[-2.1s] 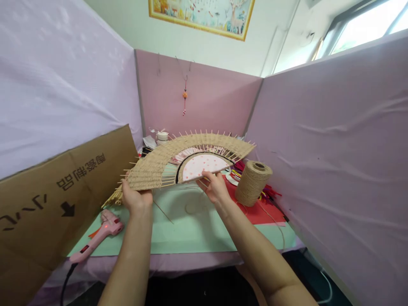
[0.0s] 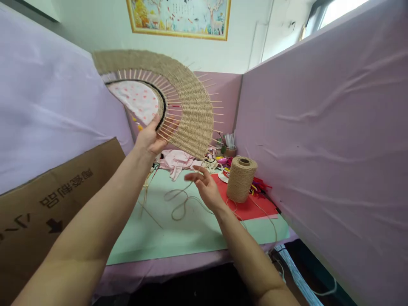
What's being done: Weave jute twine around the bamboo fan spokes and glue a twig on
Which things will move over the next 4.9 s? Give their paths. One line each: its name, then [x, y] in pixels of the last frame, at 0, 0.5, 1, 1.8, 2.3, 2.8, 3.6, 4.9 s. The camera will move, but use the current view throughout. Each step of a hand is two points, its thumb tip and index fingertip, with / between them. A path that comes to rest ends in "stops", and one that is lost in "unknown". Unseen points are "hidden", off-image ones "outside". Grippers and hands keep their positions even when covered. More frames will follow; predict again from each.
woven jute and bamboo fan: [167, 95] [183, 142] [186, 166] [178, 176] [177, 177] [158, 182] [156, 175] [160, 181]
loose jute twine strand: [185, 196] [207, 208] [197, 215] [193, 223] [191, 240] [179, 241] stops
left hand: [157, 113]/[169, 114] [171, 151]/[181, 149] [175, 172]/[183, 169] [168, 186]/[174, 183] [164, 188]/[173, 187] [162, 188]/[163, 187] [172, 194]/[187, 189] unknown
right hand: [197, 179]/[194, 169] [216, 191]/[216, 197] [206, 204]/[208, 211] [203, 222]/[209, 229] [209, 218]/[209, 220] [188, 189]/[188, 185] [185, 165]/[185, 165] [186, 169]/[183, 170]

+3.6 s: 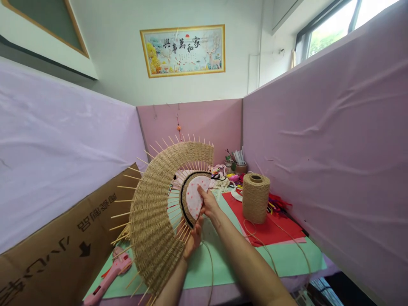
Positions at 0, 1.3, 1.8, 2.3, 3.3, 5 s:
woven jute and bamboo fan: [172, 196] [175, 201] [176, 202] [175, 200] [178, 209] [187, 186]
right hand: [198, 185]/[198, 185] [199, 188]/[196, 190] [200, 188]/[196, 191] [199, 188]/[196, 191] [214, 205]/[213, 202] [210, 197]/[210, 195]

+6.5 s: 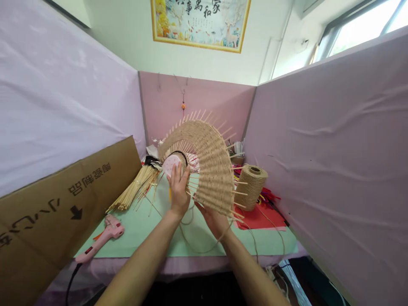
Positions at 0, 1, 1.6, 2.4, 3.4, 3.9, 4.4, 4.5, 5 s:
woven jute and bamboo fan: [196, 162] [185, 184] [186, 189] [187, 186] [178, 188] [173, 189] stops
red and yellow scissors: hidden hidden hidden hidden hidden hidden [227, 170] [228, 163] [233, 138]
loose jute twine strand: [201, 251] [221, 250] [227, 239] [227, 237] [219, 264] [217, 256] [217, 259] stops
left hand: [190, 182]/[187, 169] [186, 196]/[191, 189] [220, 227]/[221, 221] [230, 218]/[224, 214] [223, 230]/[218, 229] [221, 233]/[218, 228] [221, 232]/[217, 230] [221, 233]/[217, 231] [221, 231]/[218, 227]
right hand: [203, 202]/[204, 193] [226, 225]/[220, 220] [231, 233]/[229, 225] [229, 238]/[227, 241] unknown

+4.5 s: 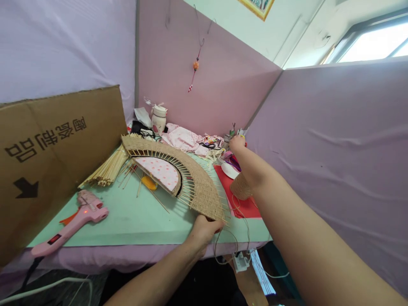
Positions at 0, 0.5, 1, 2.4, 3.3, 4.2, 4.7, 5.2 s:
woven jute and bamboo fan: [177, 168] [179, 169] [188, 168] [188, 169] [190, 170] [184, 171] stops
red and yellow scissors: [231, 149] [247, 124] [284, 236] [257, 234] [243, 200] [235, 175] [237, 174] [239, 174]
loose jute twine strand: [216, 247] [218, 248] [231, 242] [229, 245] [232, 260] [229, 260] stops
left hand: [225, 223]/[220, 220] [226, 222]/[221, 216] [241, 209]/[231, 203] [218, 190]/[226, 196] [228, 208]/[224, 207] [217, 217]/[214, 216] [217, 219]/[216, 217] [220, 216]/[220, 215]
right hand: [231, 144]/[231, 143] [245, 129]/[248, 131] [293, 248]/[273, 250] [256, 247]/[262, 247] [242, 209]/[243, 207] [232, 179]/[234, 172] unknown

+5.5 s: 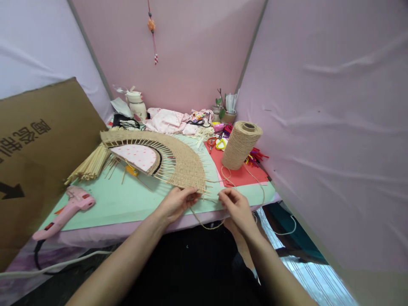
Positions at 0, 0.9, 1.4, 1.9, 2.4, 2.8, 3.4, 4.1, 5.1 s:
loose jute twine strand: [207, 227] [204, 218] [205, 214] [202, 210] [204, 216] [205, 218] stops
left hand: [199, 188]/[199, 187] [200, 190]/[201, 185] [201, 188]/[201, 185] [201, 188]/[201, 187] [202, 192]/[200, 189] [200, 196]/[200, 193] [200, 198]/[202, 193] [201, 198]/[201, 194] [201, 196]/[200, 197]
right hand: [221, 189]/[221, 194] [209, 195]/[203, 190] [205, 199]/[204, 205] [201, 200]/[204, 205] [205, 196]/[207, 199] [204, 196]/[205, 199] [206, 199]/[204, 197] stops

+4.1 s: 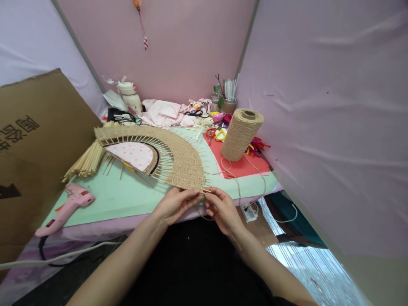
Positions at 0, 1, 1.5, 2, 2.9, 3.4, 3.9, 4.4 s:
pink hot glue gun: [71, 204] [71, 204] [63, 207] [106, 211] [181, 218] [192, 223] stops
loose jute twine strand: [205, 212] [203, 213] [200, 221] [201, 215] [205, 217] stops
left hand: [200, 191]/[200, 187] [199, 189]/[198, 190] [79, 212]/[69, 201] unknown
right hand: [205, 193]/[204, 191] [205, 193]/[204, 193] [205, 194]/[207, 193] [204, 203]/[206, 192] [209, 199]/[209, 202] stops

